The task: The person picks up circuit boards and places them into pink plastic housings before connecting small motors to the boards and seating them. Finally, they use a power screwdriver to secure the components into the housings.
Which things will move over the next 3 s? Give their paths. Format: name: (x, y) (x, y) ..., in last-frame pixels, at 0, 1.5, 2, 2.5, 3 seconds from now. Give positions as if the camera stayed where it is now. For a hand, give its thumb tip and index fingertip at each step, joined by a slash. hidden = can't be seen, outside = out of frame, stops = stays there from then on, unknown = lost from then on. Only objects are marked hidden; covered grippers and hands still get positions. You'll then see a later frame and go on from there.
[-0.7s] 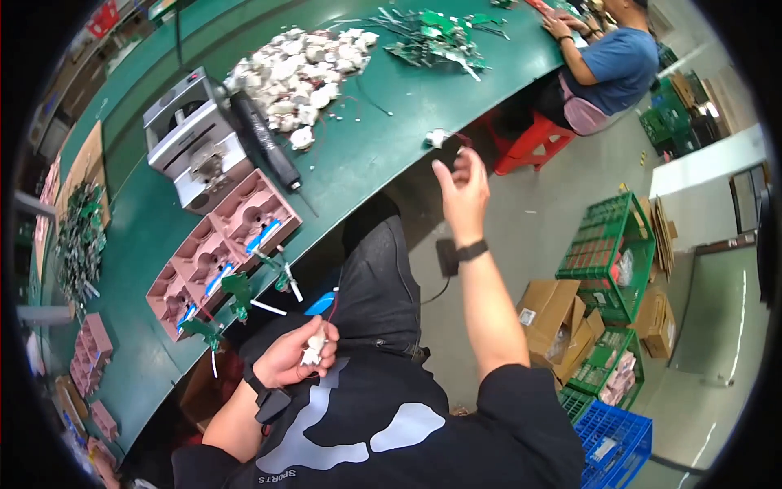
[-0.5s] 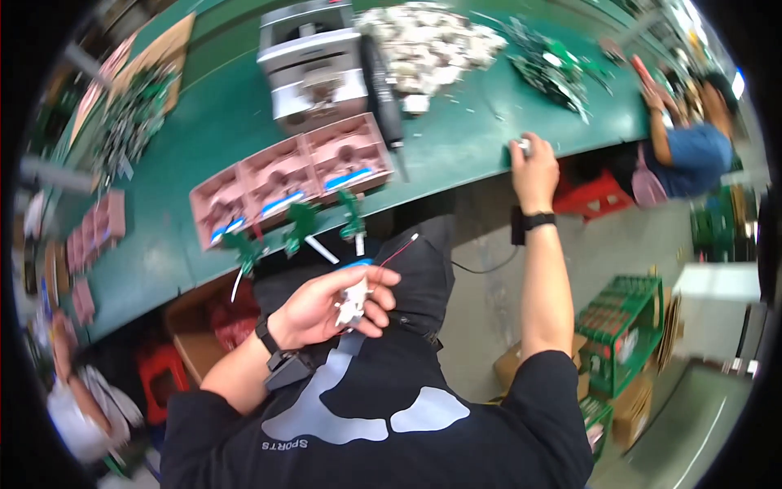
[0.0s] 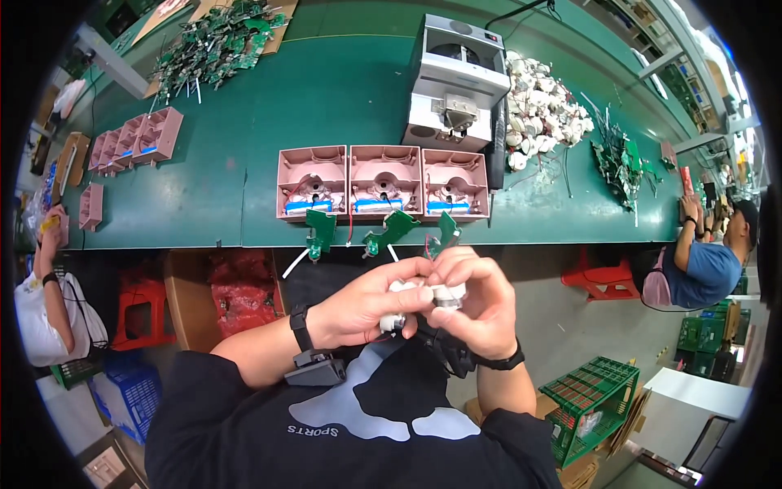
small white motors with wires: (395, 313) (374, 323) (405, 295) (410, 299) (402, 297)
small white motor with wires: (447, 295) (445, 199) (442, 273) (435, 324) (433, 296)
left hand: (425, 282)/(446, 276) (405, 293)/(408, 318) (432, 244)/(453, 257) (437, 323)/(452, 304) (439, 317)/(435, 272)
right hand: (433, 319)/(444, 281) (470, 221)/(464, 218) (481, 272)/(483, 266) (435, 330)/(437, 298) (433, 315)/(445, 280)

